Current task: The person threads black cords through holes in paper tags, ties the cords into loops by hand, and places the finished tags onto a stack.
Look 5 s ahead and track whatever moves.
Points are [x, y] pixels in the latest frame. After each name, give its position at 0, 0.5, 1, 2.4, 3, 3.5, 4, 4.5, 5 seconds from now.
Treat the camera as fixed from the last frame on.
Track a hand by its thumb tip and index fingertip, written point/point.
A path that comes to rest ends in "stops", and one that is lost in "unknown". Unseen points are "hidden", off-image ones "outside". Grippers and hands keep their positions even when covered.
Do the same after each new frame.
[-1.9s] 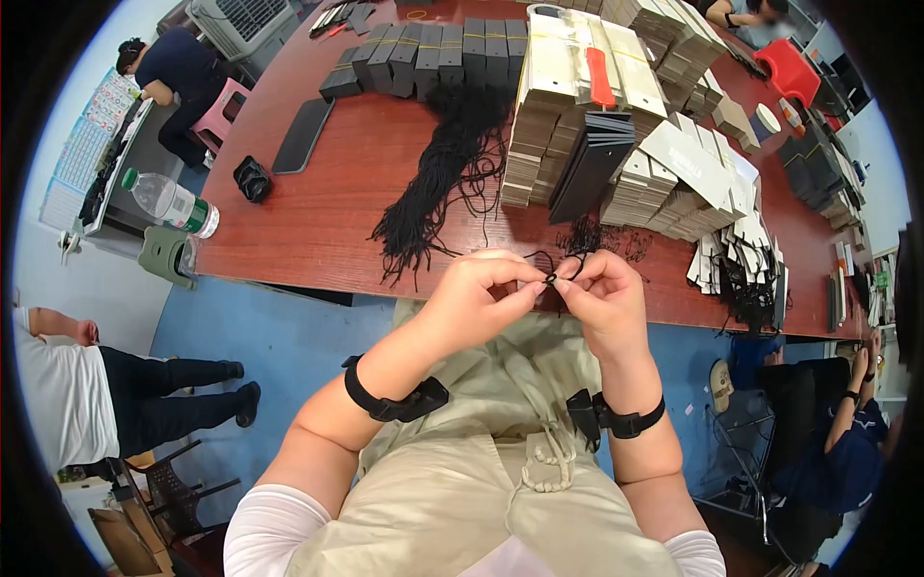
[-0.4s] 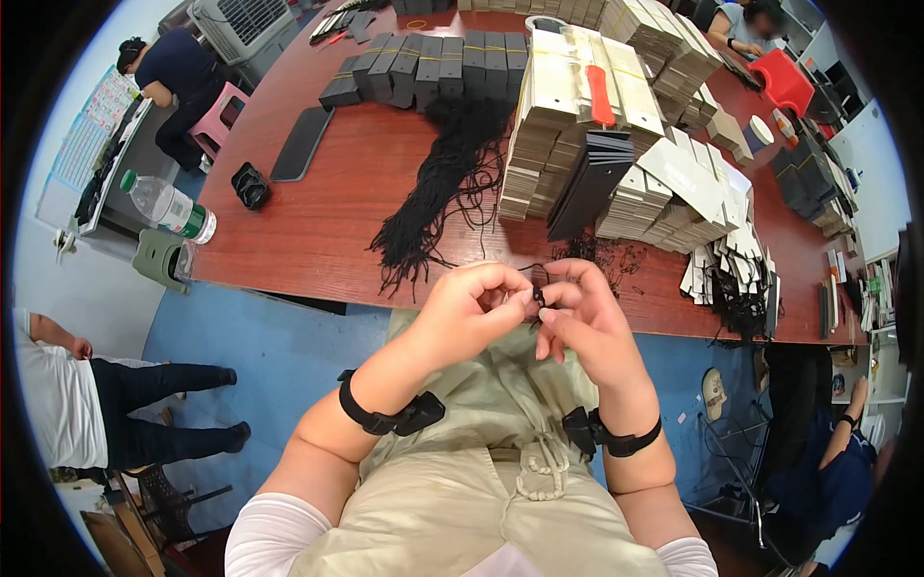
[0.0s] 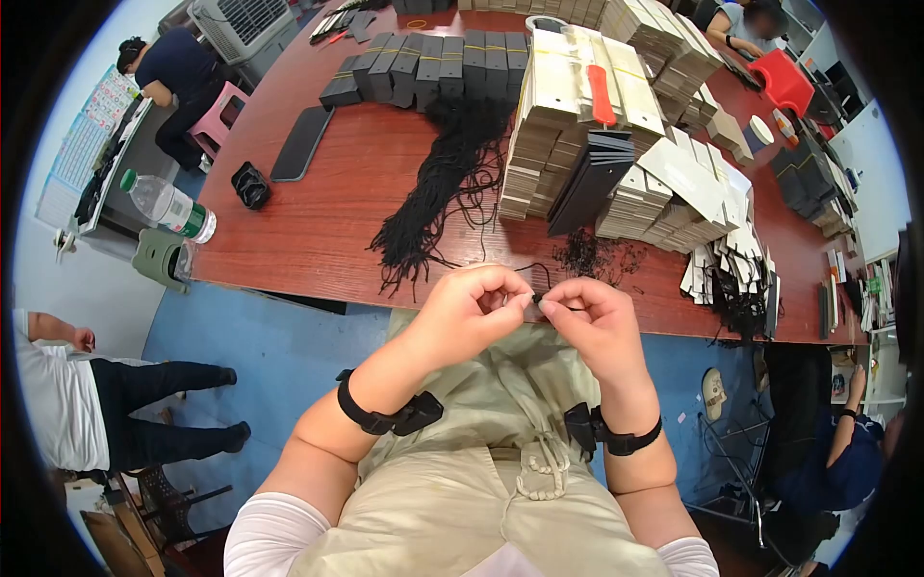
black cord: [537, 299] [536, 307] [551, 315] [580, 260] [572, 195] [558, 203] [558, 210] [561, 215] [568, 215]
beige paper tag: [683, 176] [683, 176] [683, 176] [607, 200] [589, 194] [592, 191] [594, 226] [549, 229] [551, 241]
black paper tag: [582, 195] [582, 195] [582, 195] [582, 195] [601, 202] [617, 209] [629, 233] [556, 225] [557, 235]
left hand: [526, 303]/[525, 298] [528, 304]/[526, 310] [544, 316]/[534, 315] [567, 270]/[565, 272] [546, 209]/[550, 220] [544, 230]/[536, 220] [542, 251]/[542, 251] [542, 255]/[549, 261] [540, 263]/[549, 271]
right hand: [548, 307]/[547, 299] [545, 317]/[542, 309] [552, 323]/[549, 306] [582, 237]/[625, 218] [568, 218]/[625, 201] [595, 221]/[613, 217] [610, 262]/[625, 251] [579, 228]/[582, 209] [588, 190]/[579, 201]

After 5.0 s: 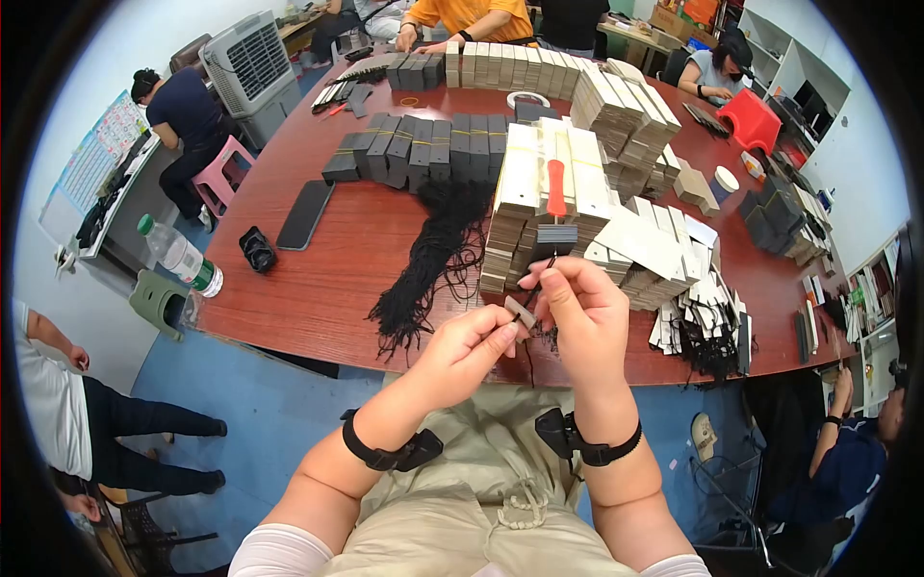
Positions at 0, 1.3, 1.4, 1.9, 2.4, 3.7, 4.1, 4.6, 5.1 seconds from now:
black cord: [533, 291] [534, 332] [526, 340] [494, 323] [514, 340] [701, 336] [707, 327] hidden hidden
beige paper tag: [520, 313] [498, 363] [501, 357] [488, 359] [477, 350] [706, 284] [727, 280] hidden hidden
black cord: [528, 358] hidden hidden hidden hidden [511, 334] [518, 349] [535, 364] [509, 370]
left hand: [512, 331]/[521, 337] [497, 344]/[515, 330] [497, 345]/[510, 322] [510, 380]/[520, 337] [499, 371]/[503, 326] [484, 348]/[480, 332] [494, 349]/[489, 340] [513, 374]/[525, 364] [501, 365]/[509, 356]
right hand: [547, 271]/[540, 281] [525, 351]/[515, 311] [518, 348]/[508, 322] [532, 335]/[527, 331] [528, 344]/[530, 349] [730, 312]/[719, 316] [727, 314]/[722, 313] [581, 352]/[582, 328] [509, 377]/[515, 337]

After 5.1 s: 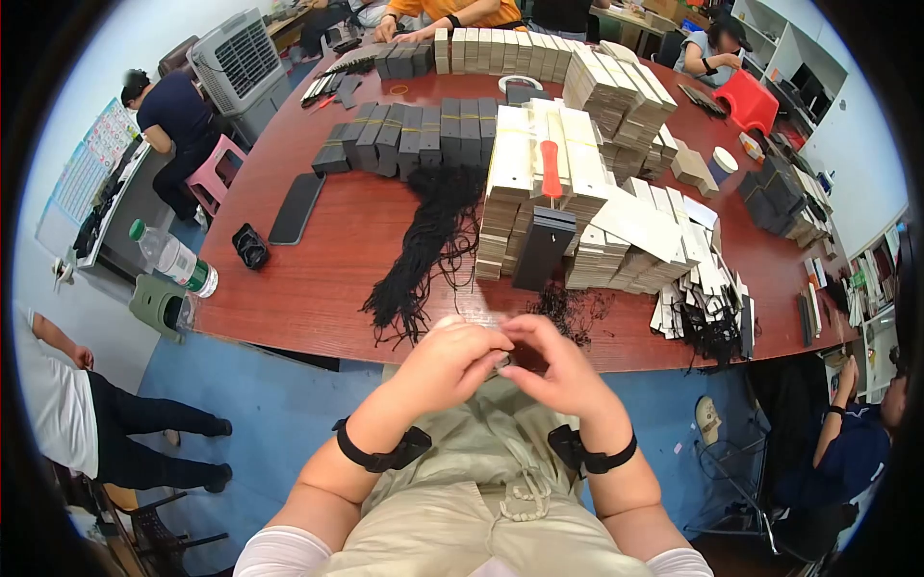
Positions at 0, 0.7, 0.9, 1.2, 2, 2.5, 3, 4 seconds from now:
black cord: [505, 359] [507, 327] [506, 327] [434, 340] [519, 346] [498, 353] [517, 339] [522, 335]
left hand: [497, 354]/[505, 344] [415, 332]/[420, 325] [384, 341]/[399, 337] [421, 333]/[435, 317] [510, 360]/[515, 359] [514, 363]/[520, 336] [516, 355]/[519, 346] [513, 349]/[512, 347]
right hand: [506, 367]/[510, 325] [632, 312]/[625, 311] [654, 319]/[646, 310] [624, 320]/[627, 290] [523, 353]/[508, 337] [520, 355]/[510, 343] [524, 345]/[516, 331] [604, 333]/[608, 331]

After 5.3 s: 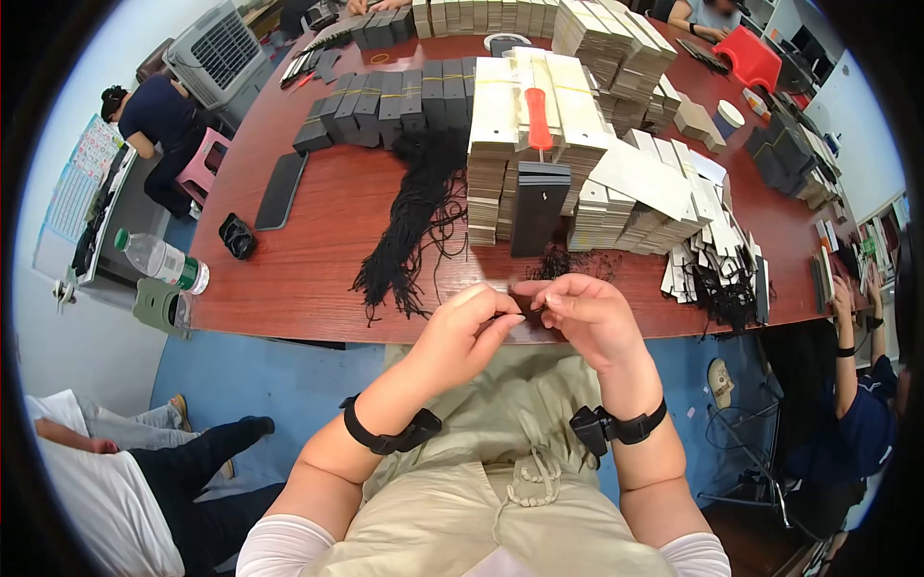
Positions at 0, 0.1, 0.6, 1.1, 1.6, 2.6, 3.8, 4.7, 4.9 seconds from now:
black cord: [515, 314] [523, 313] [522, 305] [524, 313] [522, 341] [536, 298] [522, 307] stops
left hand: [512, 321]/[510, 314] [514, 318]/[512, 311] [516, 317]/[519, 315] [518, 325]/[523, 322] [511, 348]/[505, 347] [515, 313]/[515, 308] [513, 323]/[514, 318] [509, 316]/[517, 316] [508, 317]/[514, 317]
right hand: [555, 296]/[542, 295] [553, 299]/[541, 297] [535, 309]/[523, 295] [530, 312]/[519, 303] [535, 331]/[533, 326] [529, 315]/[534, 308] stops

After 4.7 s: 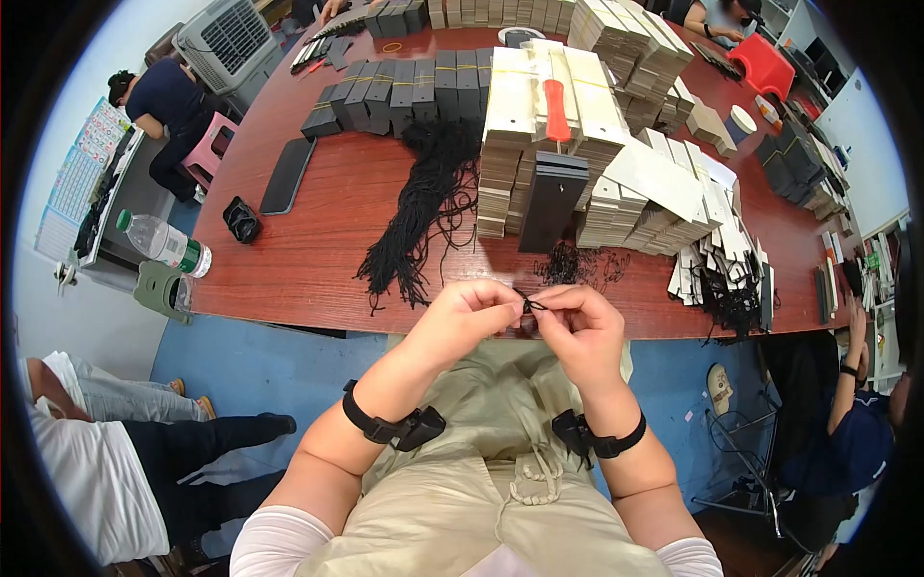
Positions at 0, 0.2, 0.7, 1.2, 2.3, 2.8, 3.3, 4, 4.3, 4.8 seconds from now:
black cord: [528, 303] [527, 306] [525, 310] [522, 320] [539, 316] [539, 308] [543, 310] [561, 192] [519, 210] [528, 216]
beige paper tag: [654, 177] [654, 177] [654, 177] [654, 177] [654, 177] [651, 173] [587, 222] [575, 222] [554, 213] [548, 200]
black paper tag: [550, 212] [550, 212] [550, 212] [550, 212] [550, 212] [550, 212] [550, 212] [550, 212] [557, 211] [569, 209]
left hand: [517, 310]/[524, 311] [515, 310]/[521, 311] [510, 312]/[518, 310] [507, 319]/[514, 319] [529, 303]/[525, 330] [526, 323]/[527, 336] [529, 298]/[532, 306] [527, 186]/[530, 181] [485, 221]/[498, 233] [487, 234]/[495, 247]
right hand: [540, 313]/[543, 304] [542, 309]/[546, 302] [537, 329]/[530, 285] [533, 321]/[533, 319] [542, 323]/[540, 308] [663, 208]/[684, 182] [574, 255]/[612, 233] [556, 255]/[594, 237] [544, 245]/[592, 221] [554, 220]/[577, 212]

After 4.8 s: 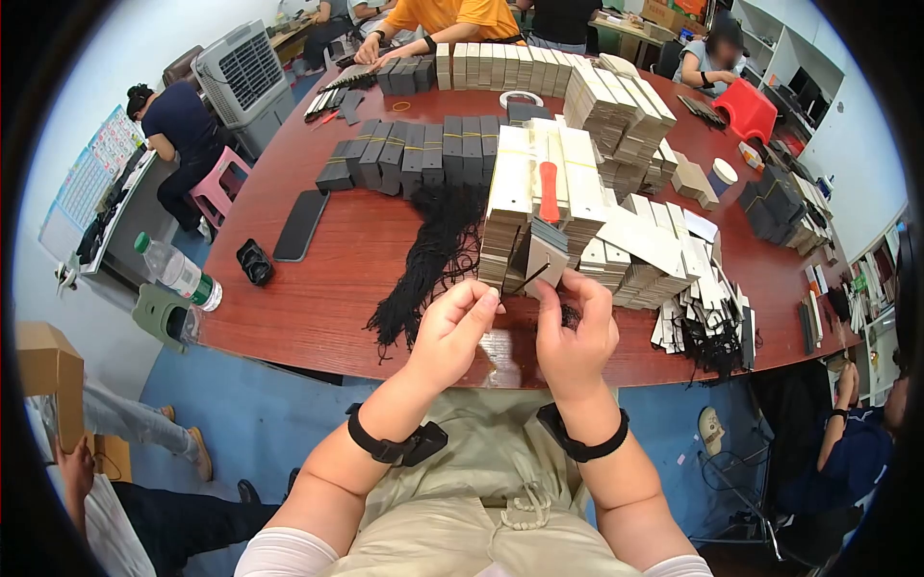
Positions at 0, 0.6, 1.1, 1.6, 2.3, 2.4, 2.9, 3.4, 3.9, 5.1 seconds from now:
black cord: [525, 281] [522, 286] [506, 308] [521, 299] [509, 320] [509, 319] [527, 298] [532, 308] [538, 330] [516, 327]
beige paper tag: [543, 270] [541, 305] [507, 308] [508, 317] [509, 317] [509, 316] [511, 319] [521, 314] [497, 334] [484, 353]
black paper tag: [559, 278] [571, 276] [512, 303] [513, 308] [513, 313] [513, 312] [515, 314] [529, 307] [537, 332] [500, 347]
left hand: [490, 297]/[497, 307] [515, 327]/[514, 311] [499, 323]/[513, 322] [501, 328]/[511, 340] [503, 334]/[513, 346] [505, 333]/[514, 345] [507, 335]/[518, 345] [508, 331]/[518, 342] [475, 328]/[473, 326] [505, 373]/[512, 330]
right hand: [547, 285]/[567, 278] [549, 324]/[558, 300] [529, 329]/[532, 302] [515, 337]/[501, 293] [561, 271]/[562, 264] [557, 267]/[571, 264] [533, 287]/[532, 290] [579, 279]/[558, 269] [601, 321]/[587, 289] [530, 329]/[522, 320]

